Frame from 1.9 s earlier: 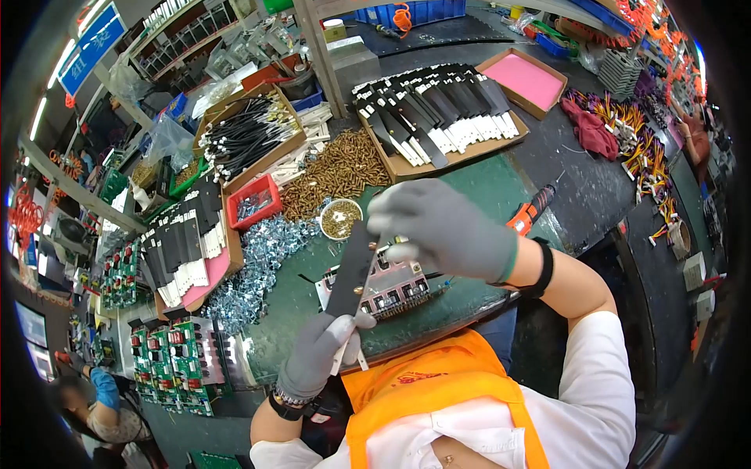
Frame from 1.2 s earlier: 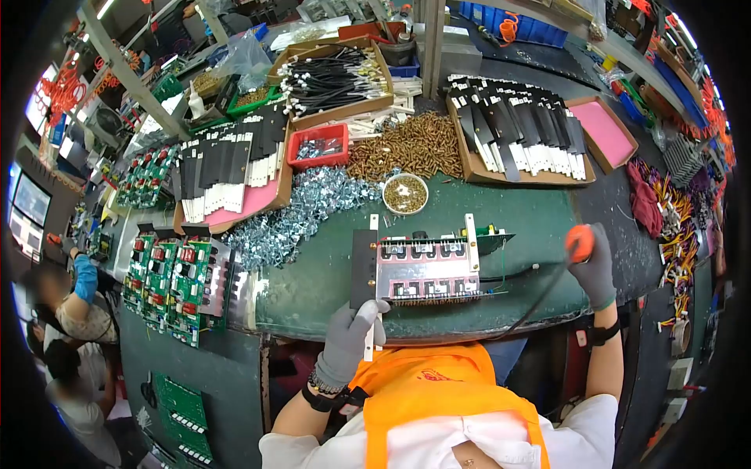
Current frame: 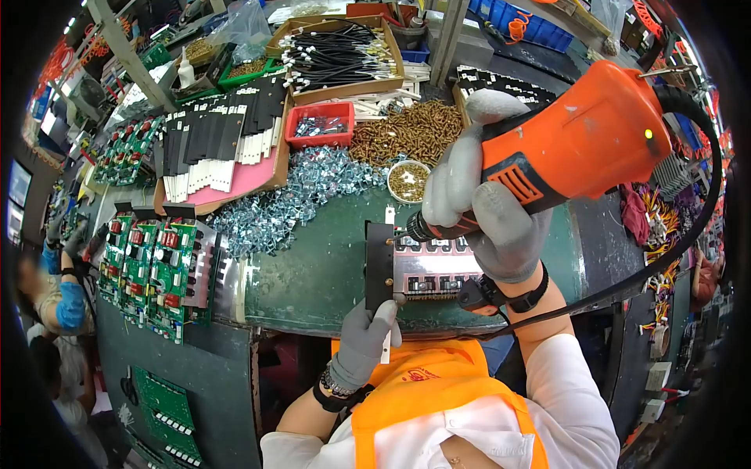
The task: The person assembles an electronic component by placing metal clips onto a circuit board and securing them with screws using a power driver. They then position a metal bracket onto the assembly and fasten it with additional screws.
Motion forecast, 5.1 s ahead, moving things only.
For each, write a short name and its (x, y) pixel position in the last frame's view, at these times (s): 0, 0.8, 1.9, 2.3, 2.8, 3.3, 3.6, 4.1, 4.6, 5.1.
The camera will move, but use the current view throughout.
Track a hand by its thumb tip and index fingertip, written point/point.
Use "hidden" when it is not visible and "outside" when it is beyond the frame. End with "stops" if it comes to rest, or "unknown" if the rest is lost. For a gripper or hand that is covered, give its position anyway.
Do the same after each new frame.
orange electric screwdriver: (546, 162) (495, 107) (546, 183) (530, 207) (514, 154) (496, 123) (482, 119) (565, 246) (566, 262) (566, 262)
circuit board assembly with heatsink and white rails: (434, 267) (434, 267) (434, 267) (434, 267) (434, 267) (434, 267) (434, 267) (439, 259) (462, 262) (446, 232)
white metal bracket with black sheet: (381, 271) (381, 270) (379, 269) (379, 269) (379, 269) (378, 268) (379, 269) (394, 338) (394, 282) (439, 307)
right hand: (461, 194)/(472, 95) (412, 174)/(401, 98) (456, 254)/(435, 152) (417, 262)/(402, 168) (412, 228)/(412, 127) (407, 178)/(409, 108) (396, 185)/(391, 123) (574, 250)/(577, 227) (528, 314)/(543, 273) (463, 296)/(497, 200)

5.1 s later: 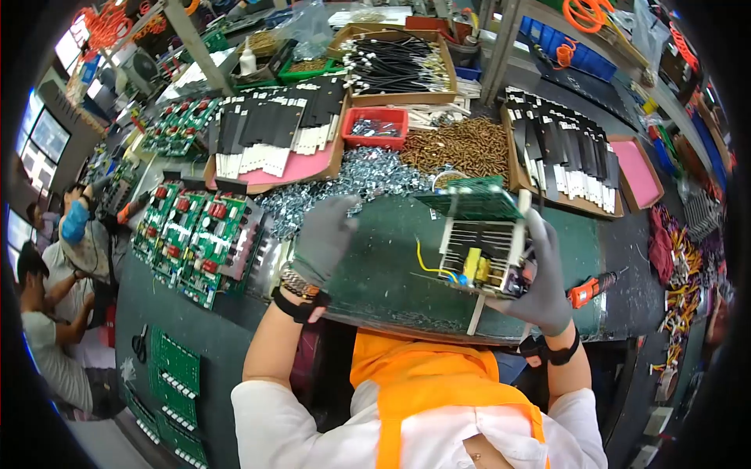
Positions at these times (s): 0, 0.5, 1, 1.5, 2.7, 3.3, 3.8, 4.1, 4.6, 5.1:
circuit board assembly with heatsink and white rails: (481, 240) (472, 240) (521, 263) (517, 265) hidden outside hidden hidden hidden outside
white metal bracket with black sheet: (466, 302) (495, 326) (522, 332) (522, 325) (613, 466) hidden hidden hidden hidden hidden
circuit board assembly with heatsink: (228, 249) (228, 249) (228, 249) (228, 249) hidden hidden hidden (231, 236) (319, 273) (483, 283)
left hand: (358, 224)/(355, 200) (354, 217)/(348, 213) (455, 268)/(458, 263) (388, 240)/(388, 220) (614, 315)/(610, 298) (545, 255)/(543, 236) unknown
right hand: (490, 296)/(530, 210) (475, 291)/(493, 223) (499, 306)/(511, 238) (489, 302)/(491, 236) unknown

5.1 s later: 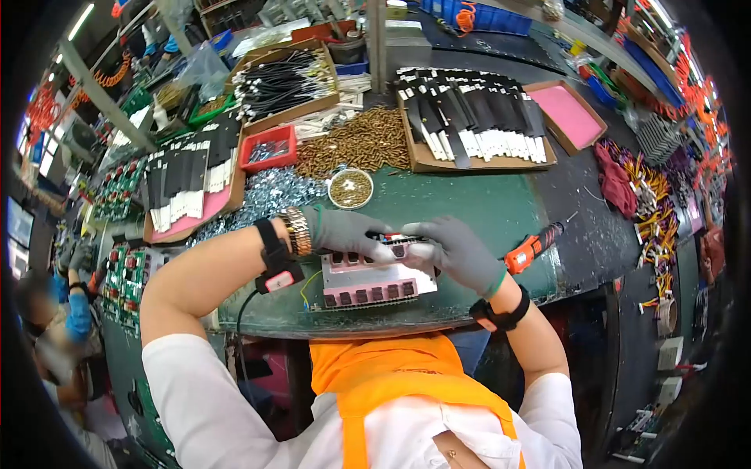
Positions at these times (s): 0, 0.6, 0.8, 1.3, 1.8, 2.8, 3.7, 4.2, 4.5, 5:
orange electric screwdriver: (532, 249) (532, 249) (532, 249) (532, 249) (541, 264) (569, 264) (539, 163) (496, 142) (491, 147) (478, 156)
circuit board assembly with heatsink: (375, 276) (375, 278) (374, 274) (396, 278) stops
small metal clip: hidden hidden hidden hidden hidden (384, 261) (407, 244) stops
left hand: (392, 257)/(389, 242) (366, 260)/(360, 214) (379, 287)/(372, 227) (277, 220)/(268, 192) (270, 219)/(270, 219) (372, 263)/(383, 256) (391, 278)/(404, 231) (396, 302)/(396, 243) (397, 302)/(389, 254) (393, 303)/(388, 249)
right hand: (412, 254)/(411, 232) (401, 259)/(400, 230) (386, 286)/(393, 230) (475, 241)/(475, 213) (543, 253)/(545, 234) (560, 311)/(592, 144) (475, 167)/(499, 111) (420, 166)/(443, 87) (405, 183)/(431, 105) (400, 194)/(424, 120)

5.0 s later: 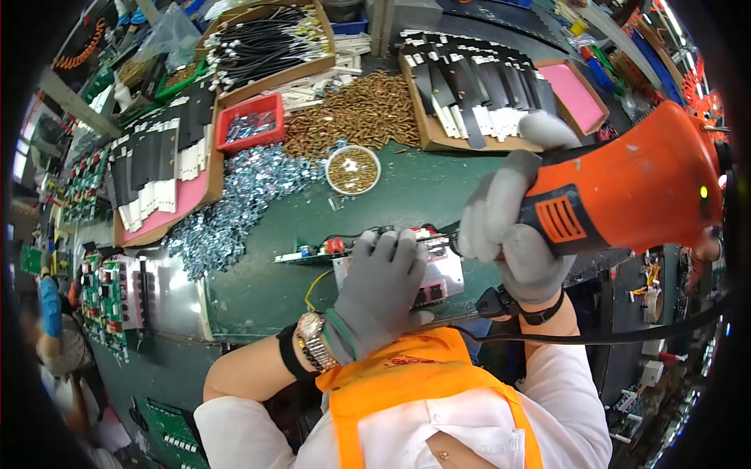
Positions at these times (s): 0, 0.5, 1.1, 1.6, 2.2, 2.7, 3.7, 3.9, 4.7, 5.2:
orange electric screwdriver: (593, 202) (608, 216) (613, 293) (607, 330) (537, 250) (498, 226) (247, 265) (247, 294) outside outside
circuit board assembly with heatsink: (417, 267) (417, 267) (417, 267) (417, 267) (417, 267) (417, 267) (417, 267) (400, 270) (386, 271) (386, 271)
small metal clip: hidden hidden (355, 254) (346, 268) (362, 257) (366, 273) stops
small metal clip: hidden hidden hidden hidden hidden hidden hidden hidden (249, 282) (309, 327)
left hand: (420, 315)/(414, 255) (301, 195)/(305, 188) (348, 258)/(364, 243) (344, 270)/(357, 260) (352, 289)/(364, 257) (376, 316)/(353, 258) (369, 313)/(350, 263) (331, 290)/(323, 255) (238, 286)/(248, 272) (302, 334)/(312, 316)
right hand: (503, 244)/(523, 130) (528, 255)/(539, 104) (612, 380)/(687, 136) (586, 413)/(671, 137) (460, 263)/(486, 93) (408, 240)/(452, 91) (327, 301)/(334, 132) (314, 291)/(331, 138) (430, 442)/(441, 275) (461, 465)/(513, 340)

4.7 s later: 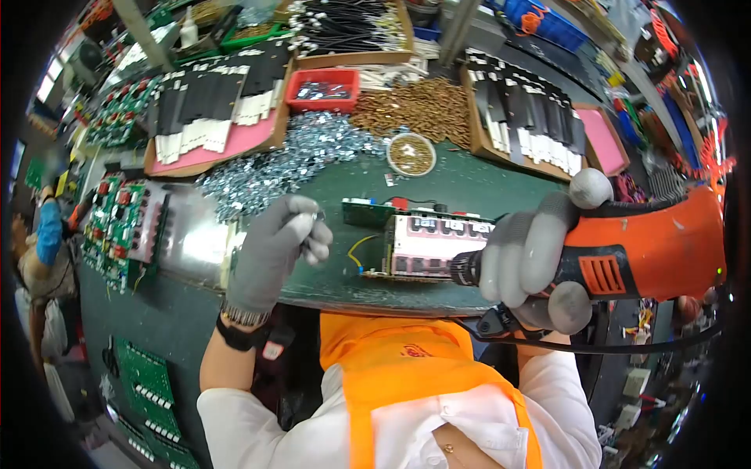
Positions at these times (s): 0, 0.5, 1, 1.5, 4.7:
orange electric screwdriver: (610, 258) (636, 291) (643, 318) (638, 313) hidden
small metal clip: (317, 218) (370, 273) (402, 282) (409, 280) hidden
left hand: (307, 218)/(317, 210) (364, 278)/(374, 264) (394, 284)/(403, 275) (405, 284)/(409, 273) unknown
right hand: (564, 305)/(585, 153) (581, 333)/(618, 182) (604, 377)/(674, 248) (590, 366)/(643, 205) unknown

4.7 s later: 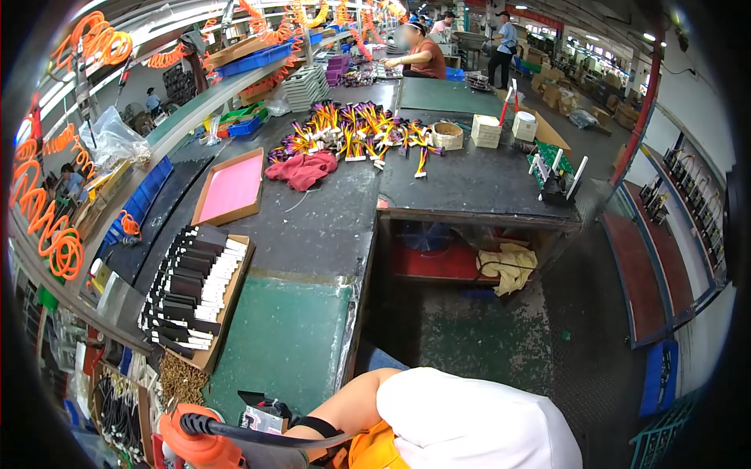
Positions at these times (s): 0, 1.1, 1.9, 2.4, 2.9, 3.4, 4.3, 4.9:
orange electric screwdriver: hidden (182, 447) outside outside outside (175, 459) outside (192, 428)
small metal clip: hidden hidden hidden hidden hidden hidden outside (270, 440)

